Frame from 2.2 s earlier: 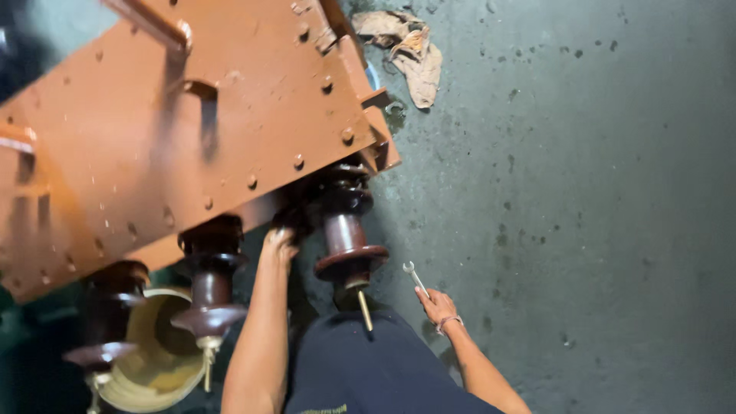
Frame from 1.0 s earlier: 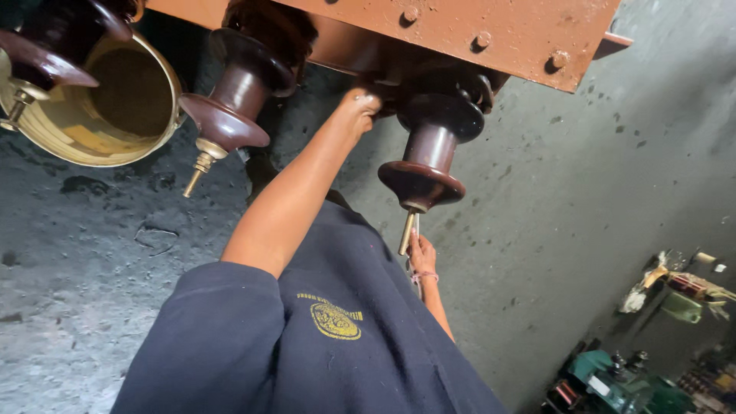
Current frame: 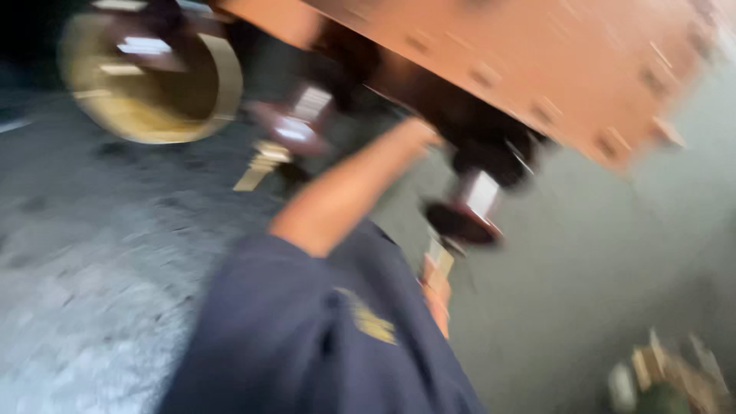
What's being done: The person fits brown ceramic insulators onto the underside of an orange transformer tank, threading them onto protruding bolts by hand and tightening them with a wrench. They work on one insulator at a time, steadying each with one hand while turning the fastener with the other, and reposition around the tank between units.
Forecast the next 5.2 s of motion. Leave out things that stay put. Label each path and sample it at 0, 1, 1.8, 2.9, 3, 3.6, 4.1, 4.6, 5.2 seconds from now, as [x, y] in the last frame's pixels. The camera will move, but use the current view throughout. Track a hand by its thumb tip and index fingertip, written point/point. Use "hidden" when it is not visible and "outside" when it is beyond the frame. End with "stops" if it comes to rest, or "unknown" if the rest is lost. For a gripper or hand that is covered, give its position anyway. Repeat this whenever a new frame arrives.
silver open-ended wrench: [434, 253] [430, 263] [399, 266] [413, 250] [417, 248] [417, 251] [429, 249] [484, 238] [470, 213]
left hand: [473, 116]/[473, 101] [469, 131]/[469, 142] [417, 127]/[429, 129] [424, 119]/[429, 125] [421, 121]/[424, 128] [410, 115]/[410, 123] [407, 131]/[413, 123] [463, 209]/[479, 204] [417, 172]/[433, 162]
right hand: [422, 251]/[423, 257] [421, 254]/[418, 275] [391, 261]/[385, 273] [404, 250]/[399, 259] [409, 248]/[402, 258] [409, 252]/[407, 263] [421, 250]/[420, 257] [494, 262]/[478, 258] [579, 300]/[483, 267]

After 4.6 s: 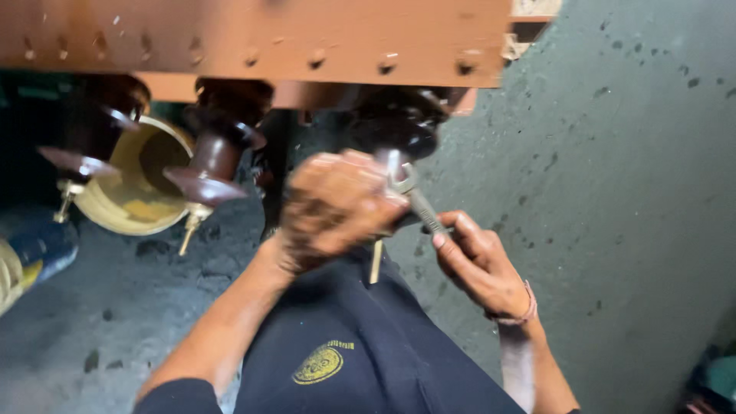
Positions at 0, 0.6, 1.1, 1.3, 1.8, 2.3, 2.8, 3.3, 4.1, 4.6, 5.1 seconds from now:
silver open-ended wrench: [427, 214] [376, 200] [375, 129] [376, 129] [303, 151] [387, 136] [296, 147] [297, 147] [300, 142] [358, 145] [296, 157]
left hand: [365, 199]/[368, 190] [331, 177]/[335, 161] [371, 145]/[376, 131] [370, 142]/[377, 128] [347, 174]/[347, 170] [365, 148]/[378, 131] [345, 159]/[350, 144] [360, 170]/[371, 160] [354, 164]/[362, 160] [358, 149]/[369, 141] [353, 168]/[359, 165]
right hand: [444, 237]/[432, 237] [488, 259]/[399, 254] [412, 91]/[383, 131] [402, 92]/[382, 126] [276, 153]/[294, 167] [417, 94]/[400, 120] [278, 137]/[299, 159] [290, 133]/[302, 152] [300, 119]/[312, 145] [356, 112]/[347, 149] [283, 138]/[298, 161]

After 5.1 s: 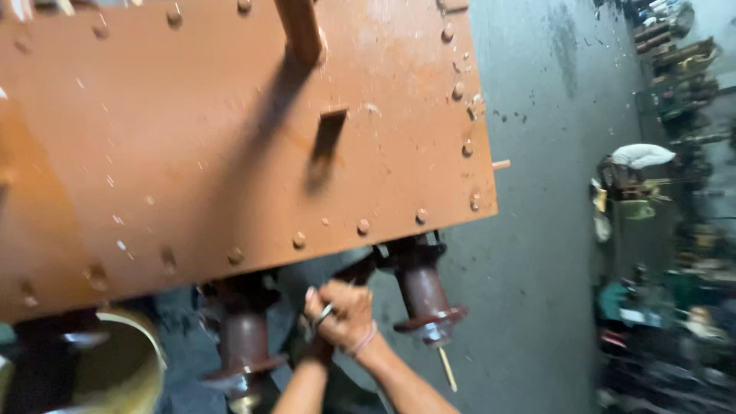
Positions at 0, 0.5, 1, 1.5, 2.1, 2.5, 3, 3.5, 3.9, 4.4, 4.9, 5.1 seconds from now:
silver open-ended wrench: [331, 306] [328, 307] [327, 305] [339, 304] [395, 261] [461, 285] [473, 291] [480, 292] [441, 278] [325, 293] [425, 265] [421, 265]
left hand: [359, 287]/[361, 281] [356, 284]/[359, 277] [324, 286]/[322, 291] [363, 282]/[366, 276] [372, 266]/[375, 257] [375, 256]/[370, 267] [378, 266]/[379, 267] [388, 261]/[385, 256] [383, 267]/[381, 263] [369, 288]/[370, 280] [387, 262]/[389, 252] [386, 266]/[386, 255]
right hand: [315, 294]/[331, 308] [311, 295]/[329, 307] [312, 295]/[326, 299] [325, 287]/[337, 298] [377, 255]/[380, 281] [437, 287]/[448, 306] [465, 279]/[463, 305] [475, 286]/[472, 311] [481, 270]/[470, 287] [316, 301]/[328, 296] [440, 238]/[425, 265] [430, 256]/[408, 273]

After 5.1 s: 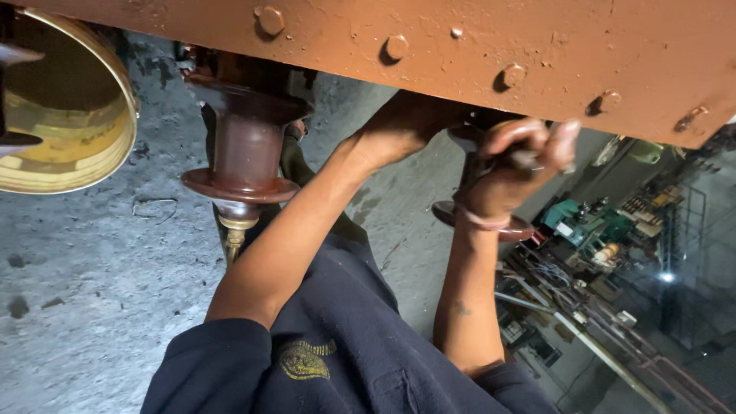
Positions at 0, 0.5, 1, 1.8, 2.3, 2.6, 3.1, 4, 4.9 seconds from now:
silver open-ended wrench: [520, 158] [468, 148] [540, 202] [546, 212] [519, 212] [518, 212] [522, 208] [540, 211] [544, 208]
left hand: [450, 123]/[457, 108] [427, 130]/[440, 128] [446, 120]/[449, 98] [440, 110]/[431, 113] [399, 98]/[402, 88] [384, 85]/[388, 80] [393, 88]/[399, 86] [429, 107]/[422, 109] [444, 113]/[441, 122]
right hand: [549, 156]/[489, 156] [421, 122]/[419, 137] [557, 223]/[527, 216] [549, 210]/[521, 222] [503, 197]/[497, 215] [504, 194]/[498, 212] [511, 191]/[505, 209] [542, 203]/[513, 213] [557, 206]/[520, 215]

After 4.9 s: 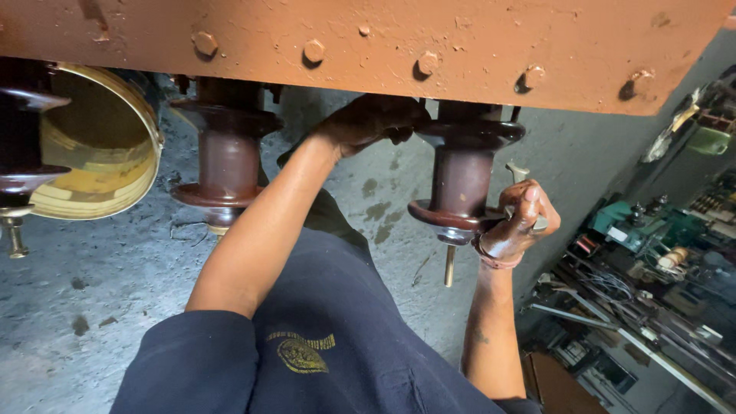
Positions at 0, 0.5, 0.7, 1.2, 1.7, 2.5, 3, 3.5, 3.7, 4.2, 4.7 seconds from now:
silver open-ended wrench: [526, 195] [508, 208] [381, 206] [395, 188] [415, 184] [389, 183] [398, 216] [404, 234] [364, 232] [358, 267] [407, 233]
left hand: [419, 113]/[418, 122] [411, 113]/[422, 119] [410, 106]/[416, 109] [403, 98]/[405, 103] [388, 82]/[405, 86] [409, 96]/[409, 86] [398, 98]/[407, 85] unknown
right hand: [535, 191]/[506, 206] [535, 186]/[497, 197] [406, 171]/[404, 196] [383, 187]/[393, 194] [413, 178]/[416, 189] [410, 163]/[401, 176] [401, 168]/[391, 177] [394, 189]/[392, 194] [371, 210]/[365, 218] [363, 245]/[356, 254] [409, 220]/[404, 232]

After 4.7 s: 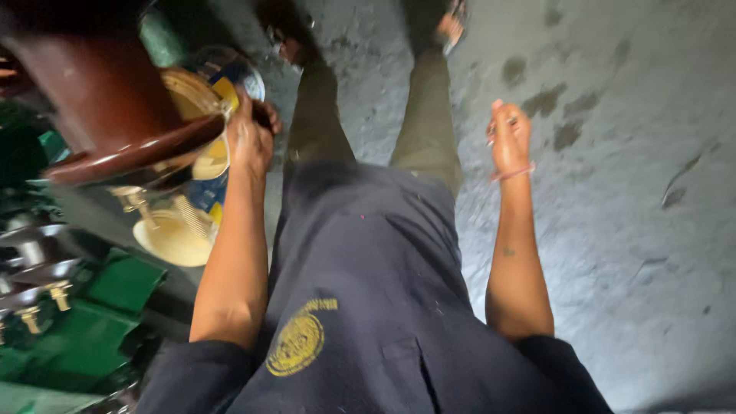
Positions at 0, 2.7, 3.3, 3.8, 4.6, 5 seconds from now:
silver open-ended wrench: [501, 127] outside outside outside outside outside
right hand: [497, 104]/[496, 126] outside outside outside outside outside

